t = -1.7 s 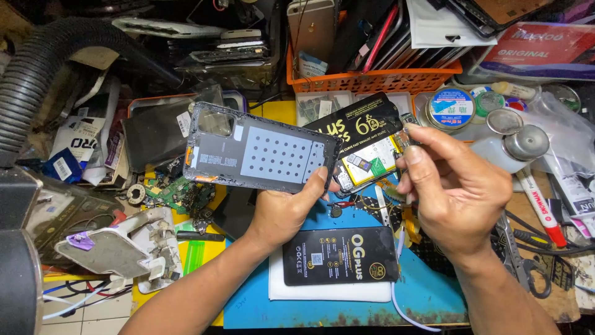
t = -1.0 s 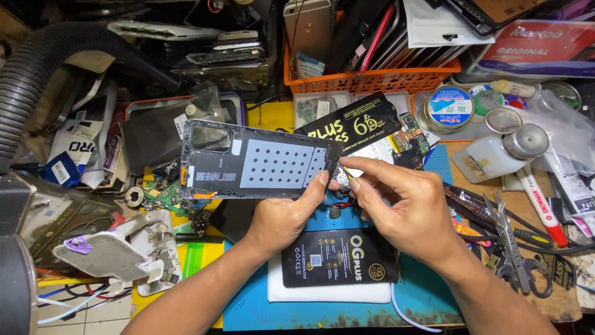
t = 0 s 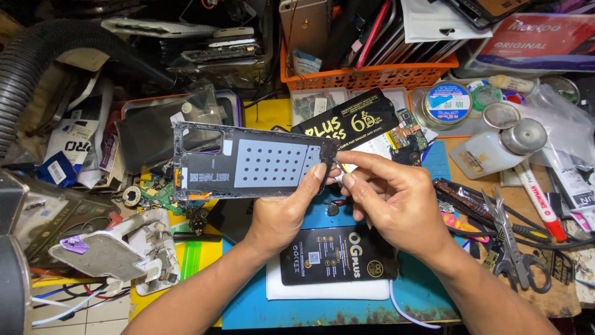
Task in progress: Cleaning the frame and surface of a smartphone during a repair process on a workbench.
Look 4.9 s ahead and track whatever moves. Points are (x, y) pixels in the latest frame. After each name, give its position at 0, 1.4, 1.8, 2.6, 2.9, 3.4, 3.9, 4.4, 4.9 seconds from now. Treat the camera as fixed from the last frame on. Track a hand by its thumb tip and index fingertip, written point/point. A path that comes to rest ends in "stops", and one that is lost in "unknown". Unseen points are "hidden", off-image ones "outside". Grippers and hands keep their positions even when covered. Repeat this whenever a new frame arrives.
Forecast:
gray phone back cover: (255, 162) (263, 154) (260, 146) (256, 141) (257, 140) (259, 139) (254, 136) (251, 131) (260, 110)
thin metal scraping blade: (342, 170) (341, 167) (342, 162) (343, 161) (341, 158) (344, 158) (343, 156) (343, 159) (346, 160)
left hand: (321, 172)/(333, 169) (325, 170)/(337, 180) (321, 164)/(327, 177) (319, 163)/(328, 171) (319, 162)/(328, 170) (319, 162)/(326, 173) (317, 160)/(326, 167) (317, 158)/(322, 171) (313, 156)/(303, 182)
right hand: (348, 179)/(337, 160) (347, 173)/(343, 165) (354, 166)/(353, 164) (354, 163)/(352, 163) (352, 162)/(352, 158) (353, 161)/(354, 159) stops

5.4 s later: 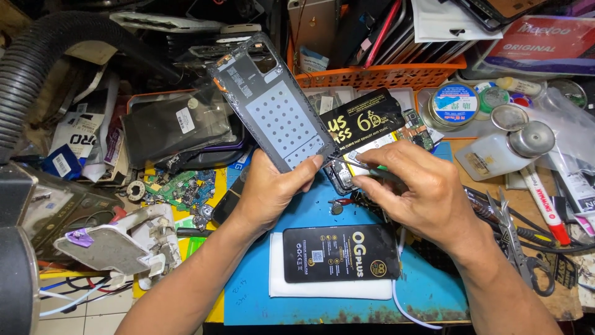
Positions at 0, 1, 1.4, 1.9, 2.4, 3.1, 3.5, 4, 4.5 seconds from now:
gray phone back cover: (271, 107) (271, 110) (263, 123) (261, 146) (271, 167) (262, 144) (266, 132) (275, 126) (272, 117)
thin metal scraping blade: (355, 165) (370, 159) (351, 172) (352, 170) (354, 164) (355, 161) (355, 159) (355, 162) (360, 164)
left hand: (320, 158)/(304, 181) (318, 157)/(318, 164) (325, 163)/(328, 168) (329, 169)/(342, 168) (337, 176)/(348, 169) (328, 169)/(337, 181) (329, 166)/(334, 172) (331, 171)/(336, 174) (327, 164)/(329, 165)
right hand: (355, 181)/(363, 161) (380, 164)/(374, 159) (360, 179)/(345, 162) (359, 179)/(345, 155) (359, 175)/(348, 153) (366, 166)/(363, 160) (365, 167)/(363, 158) (368, 167)/(361, 160) (365, 176)/(357, 155)

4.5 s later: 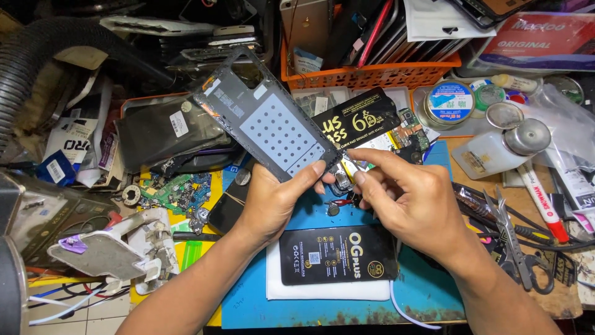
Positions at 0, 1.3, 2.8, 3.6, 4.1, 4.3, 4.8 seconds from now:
thin metal scraping blade: (353, 165) (343, 165) (340, 160) (342, 162) (340, 165) (339, 161) (336, 160)
right hand: (359, 177)/(351, 156) (347, 173)/(342, 152) (350, 167)/(347, 164) (350, 168)/(347, 162) (342, 172)/(346, 161) (347, 167)/(346, 159) (346, 164)/(341, 159)

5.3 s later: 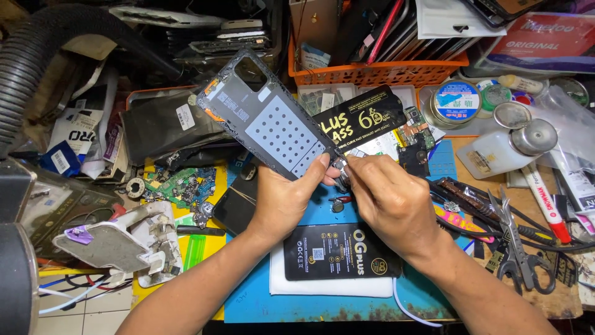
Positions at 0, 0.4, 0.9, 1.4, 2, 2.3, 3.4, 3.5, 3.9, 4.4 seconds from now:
left hand: (325, 158)/(327, 154) (327, 157)/(331, 159) (328, 161)/(337, 167) (329, 165)/(339, 170) (327, 166)/(339, 170) (324, 163)/(336, 166) (326, 161)/(334, 164) stops
right hand: (348, 166)/(343, 167) (347, 161)/(339, 161) (358, 163)/(354, 152) (360, 158)/(346, 146) (357, 162)/(342, 149) (357, 167)/(338, 157) (355, 166)/(350, 161) (354, 168)/(351, 163) (352, 166)/(346, 163) (357, 160)/(347, 159)

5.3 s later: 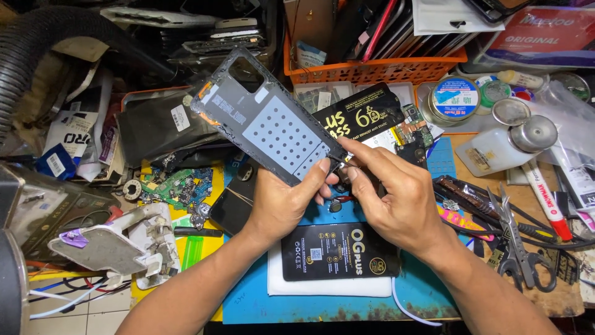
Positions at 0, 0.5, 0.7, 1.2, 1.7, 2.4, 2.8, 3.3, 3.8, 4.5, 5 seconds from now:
gray phone back cover: (266, 122) (270, 126) (276, 127) (270, 124) (270, 134) (277, 137) (274, 127) (278, 129) (285, 131) (276, 127) (266, 128)
thin metal scraping blade: (343, 163) (341, 165) (409, 125) (356, 161) (350, 166) (349, 162) (363, 153) (369, 152) (367, 154) (355, 161) (346, 156)
left hand: (326, 164)/(329, 173) (328, 169)/(332, 179) (332, 173)/(335, 183) (327, 167)/(331, 175) (329, 171)/(340, 179) (324, 164)/(334, 162) (327, 162)/(334, 135) (323, 158)/(339, 145) (328, 163)/(345, 151) (324, 159)/(339, 141) (316, 158)/(323, 142)
right hand: (355, 166)/(342, 141) (349, 168)/(339, 146) (422, 123)/(415, 102) (365, 169)/(353, 151) (358, 175)/(346, 155) (362, 168)/(355, 154) (372, 163)/(375, 145) (376, 160)/(376, 151) (376, 156)/(374, 156) (365, 168)/(361, 147) (358, 159)/(361, 160)

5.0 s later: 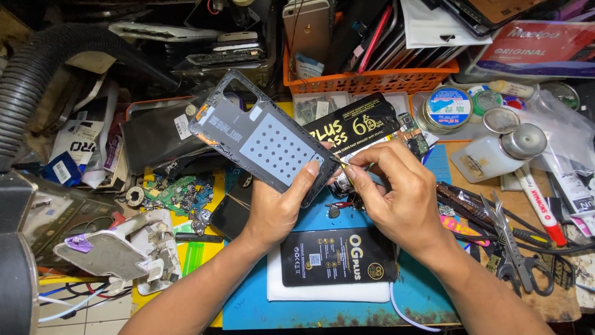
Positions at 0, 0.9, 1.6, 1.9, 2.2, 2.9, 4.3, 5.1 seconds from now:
gray phone back cover: (264, 136) (262, 135) (270, 140) (274, 141) (298, 137) (343, 176) (336, 176) (334, 179)
thin metal scraping blade: (341, 163) (345, 165) (346, 171) (345, 167) (376, 152) (402, 146) (381, 172) (376, 178)
left hand: (312, 164)/(319, 149) (312, 161)/(317, 145) (320, 169)/(314, 152) (320, 165)/(323, 148) (338, 176)/(336, 178) (350, 208)/(369, 209) (340, 201)/(348, 210) (336, 204)/(350, 206)
right hand: (353, 165)/(356, 166) (352, 167)/(342, 161) (351, 172)/(338, 161) (358, 169)/(345, 161) (382, 159)/(377, 139) (403, 153)/(406, 146) (400, 172)/(389, 173) (389, 181)/(384, 184)

